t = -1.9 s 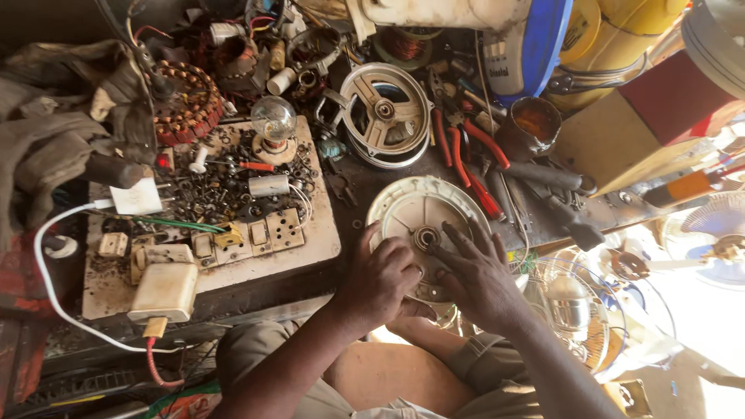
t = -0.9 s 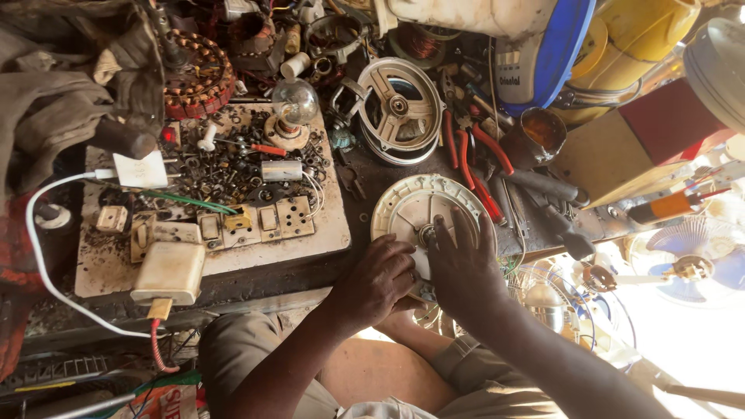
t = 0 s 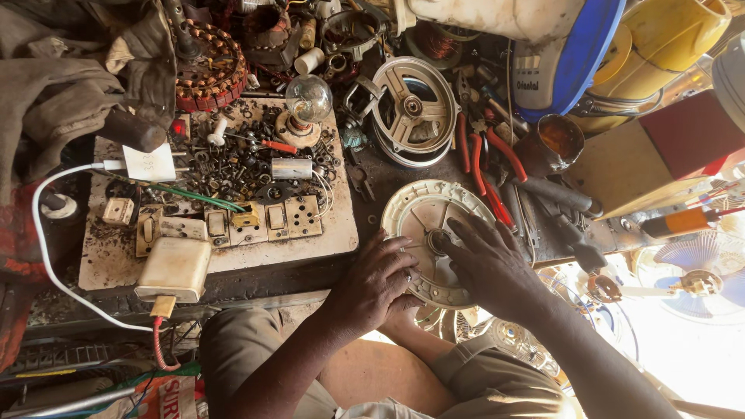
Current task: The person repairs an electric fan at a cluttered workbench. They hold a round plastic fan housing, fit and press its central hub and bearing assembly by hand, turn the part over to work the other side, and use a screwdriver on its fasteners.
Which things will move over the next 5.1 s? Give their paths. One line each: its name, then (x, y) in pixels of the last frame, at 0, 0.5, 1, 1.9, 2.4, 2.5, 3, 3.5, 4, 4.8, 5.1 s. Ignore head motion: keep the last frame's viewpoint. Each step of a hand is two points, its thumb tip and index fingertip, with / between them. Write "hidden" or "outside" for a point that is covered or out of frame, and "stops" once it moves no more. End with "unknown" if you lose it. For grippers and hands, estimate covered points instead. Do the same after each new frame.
right hand: (457, 272)/(438, 235) (442, 274)/(436, 231) (458, 268)/(445, 224) (457, 267)/(449, 225) (455, 284)/(440, 238) (459, 280)/(441, 235) (455, 294)/(441, 241) (457, 299)/(442, 248) (471, 232)/(455, 247) (457, 222)/(437, 237) (449, 224)/(432, 236)

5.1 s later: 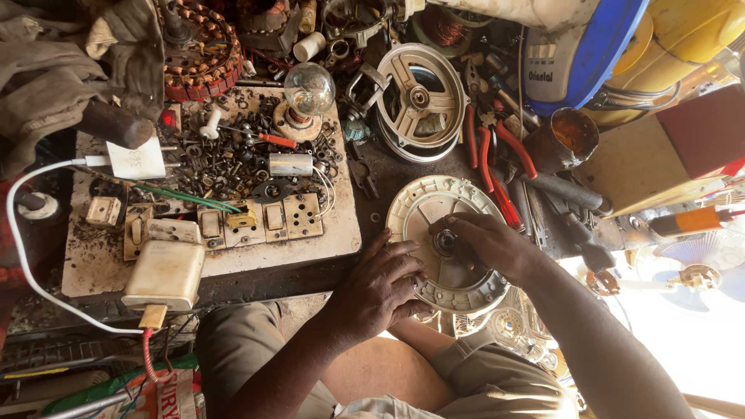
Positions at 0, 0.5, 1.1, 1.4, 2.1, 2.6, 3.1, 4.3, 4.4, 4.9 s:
round white fan housing: (447, 242) (446, 242) (445, 242) (445, 242) (446, 244) (447, 243) (450, 244) (405, 258) (397, 267) (434, 254)
left hand: (428, 315)/(424, 280) (426, 315)/(422, 283) (424, 313)/(420, 284) (424, 313)/(417, 286) (425, 317)/(420, 284) (424, 314)/(418, 281) (421, 311)/(415, 278) (377, 299)/(380, 278) (365, 314)/(369, 288) (413, 313)/(409, 265)
right hand: (454, 221)/(435, 233) (468, 270)/(459, 240) (457, 276)/(452, 229) (450, 286)/(440, 235) (475, 297)/(458, 241) (461, 291)/(456, 237) (478, 303)/(510, 243) (521, 353)/(552, 316) (515, 350)/(543, 312) (535, 307)/(581, 270)

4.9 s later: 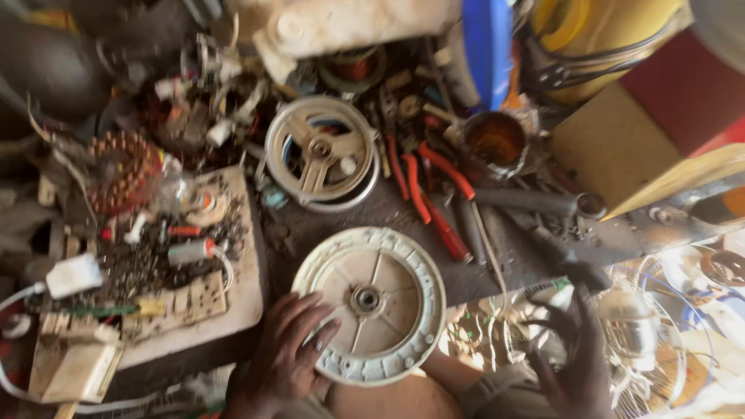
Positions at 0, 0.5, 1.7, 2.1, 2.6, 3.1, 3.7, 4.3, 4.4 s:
round white fan housing: (368, 303) (369, 303) (347, 299) (367, 299) (370, 296) (369, 299) (380, 292) (375, 281) (380, 279)
dark tin of grease: (494, 144) (492, 142) (522, 351) (554, 291) (531, 80) stops
black-handled tool: (526, 200) (526, 200) (526, 200) (526, 200) (518, 200) (480, 244) (494, 219) (507, 198) (507, 200)
left hand: (346, 372)/(334, 321) (359, 388)/(335, 312) (312, 320)/(316, 315) (330, 342)/(328, 304) (327, 318)/(334, 303) (333, 317)/(332, 312) (367, 378)/(343, 299) (359, 362)/(340, 303) (336, 307)/(343, 275)
right hand: (524, 342)/(578, 290) (467, 167)/(556, 111) (565, 350)/(567, 327) (542, 308)/(597, 275) (532, 212)/(563, 164) (487, 289)/(509, 250) (510, 236)/(531, 210) (504, 218)/(542, 189) (499, 218)/(540, 189)

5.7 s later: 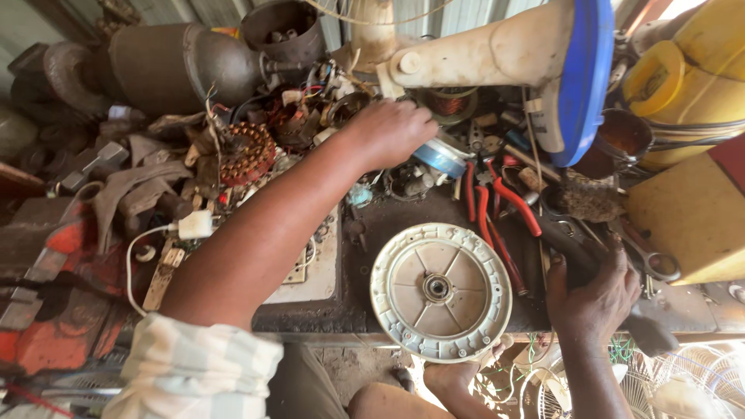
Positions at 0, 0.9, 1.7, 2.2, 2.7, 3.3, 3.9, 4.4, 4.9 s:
spoked metal motor cover: (425, 130) (432, 113) (491, 100) (450, 162) (435, 136) (415, 146) (413, 155) stops
blue and silver motor cover: (438, 156) (442, 145) (484, 169) (468, 198) (435, 173) (407, 186) stops
black-handled tool: (573, 248) (573, 249) hidden hidden hidden (570, 256) (554, 250) hidden hidden
left hand: (413, 134)/(420, 131) (425, 113)/(431, 108) (472, 143)/(472, 133) (453, 199)/(448, 191) (412, 162)/(426, 140) (383, 167)/(390, 159) (506, 252)/(518, 239) (401, 365)/(413, 357) outside
right hand: (560, 265)/(614, 240) (563, 266)/(622, 242) (576, 267)/(629, 247) unknown

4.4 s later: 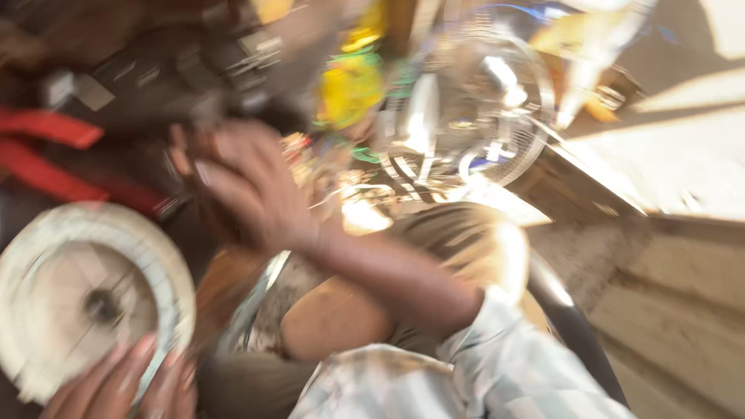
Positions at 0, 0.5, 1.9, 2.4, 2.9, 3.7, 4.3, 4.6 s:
left hand: (185, 367)/(178, 355) (360, 290)/(360, 271) unknown
right hand: (190, 184)/(188, 154) (581, 195)/(625, 181) (568, 188)/(601, 177) unknown

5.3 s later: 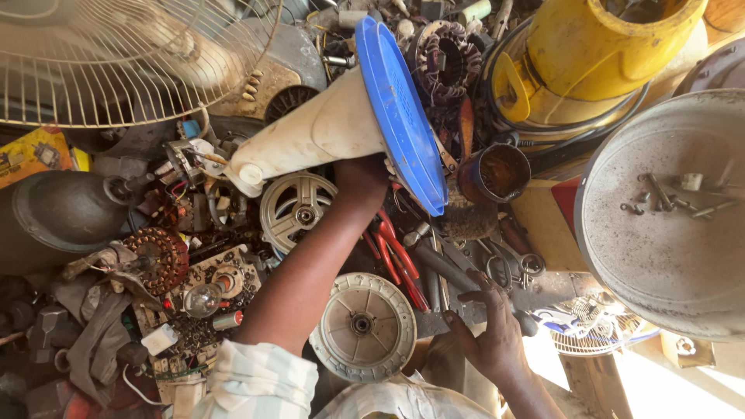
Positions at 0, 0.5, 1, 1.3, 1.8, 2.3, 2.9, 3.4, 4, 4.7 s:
round white fan housing: (362, 326) (362, 326) (362, 326) (362, 326) (362, 326) (362, 326) (375, 307) (376, 311) (377, 314) (370, 323)
green-handled screwdriver: hidden hidden hidden hidden (403, 283) (388, 329) (400, 323) (391, 322) (372, 313) (354, 347)
left hand: (386, 146)/(385, 125) (373, 147)/(373, 131) (378, 158)/(370, 141) (389, 172)/(374, 155) (383, 246)/(391, 262) (333, 348)/(337, 333) (346, 363)/(336, 345) (352, 372)/(333, 349) (349, 362)/(321, 334) (342, 366)/(309, 341)
right hand: (452, 318)/(477, 277) (455, 320)/(474, 285) (448, 323)/(463, 284) (441, 325)/(454, 290) (418, 315)/(434, 297) (389, 327)/(389, 322) (400, 323)/(406, 317) (393, 321)/(392, 311) (383, 314)/(365, 307) (366, 351)/(338, 351)

